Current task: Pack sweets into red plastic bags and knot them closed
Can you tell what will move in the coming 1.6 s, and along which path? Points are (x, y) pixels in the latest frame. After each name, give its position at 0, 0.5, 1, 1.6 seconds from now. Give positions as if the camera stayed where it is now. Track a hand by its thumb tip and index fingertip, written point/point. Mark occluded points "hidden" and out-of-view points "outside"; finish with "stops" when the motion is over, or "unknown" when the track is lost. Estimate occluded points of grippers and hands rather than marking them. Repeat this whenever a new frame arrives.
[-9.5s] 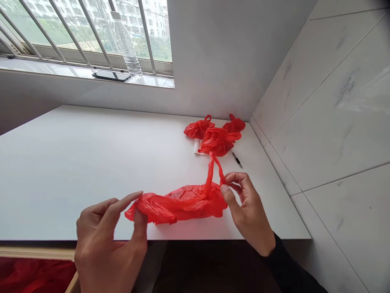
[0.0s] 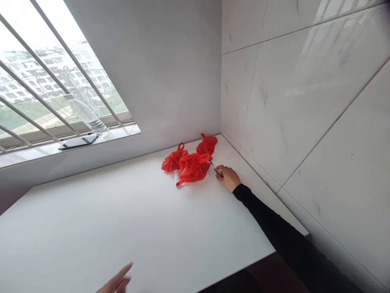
red plastic bag of sweets: (193, 168) (193, 168) (189, 198) (195, 242)
right hand: (214, 174)/(217, 170) (213, 173)/(213, 165) (194, 190)/(193, 195) (206, 229)/(207, 209)

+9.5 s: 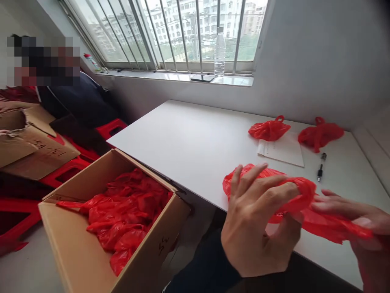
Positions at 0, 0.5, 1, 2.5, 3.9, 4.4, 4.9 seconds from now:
red plastic bag of sweets: (271, 194) (259, 204) (269, 201) (260, 191) (237, 199) (132, 200) (137, 240)
left hand: (297, 220)/(310, 199) (336, 249)/(311, 175) (288, 189)/(301, 216) (236, 191)/(251, 172) (233, 193)/(228, 184) (127, 196)/(126, 196) (141, 226)/(138, 216)

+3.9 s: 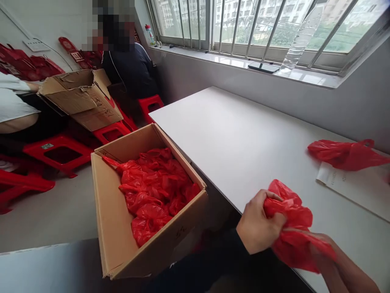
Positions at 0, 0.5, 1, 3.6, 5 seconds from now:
red plastic bag of sweets: (291, 224) (164, 176) (156, 211) hidden hidden
red plastic bag of sweets: (346, 155) (346, 155) (346, 155) (337, 138) (325, 208)
left hand: (290, 216)/(281, 201) (162, 171)/(159, 170) (162, 200)/(160, 189) (262, 176)/(258, 170) (340, 198)/(329, 187)

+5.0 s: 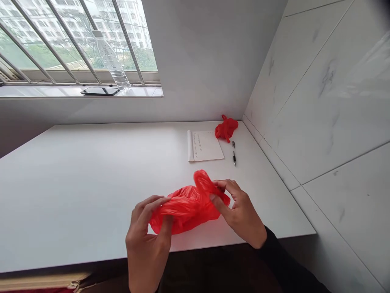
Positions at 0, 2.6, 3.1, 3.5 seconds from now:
red plastic bag of sweets: (186, 208) (175, 237) (180, 240) (190, 246)
left hand: (171, 207)/(168, 199) (141, 238)/(129, 239) unknown
right hand: (213, 194)/(211, 186) (200, 229)/(196, 232) (238, 229)/(230, 192) (253, 210)/(244, 200)

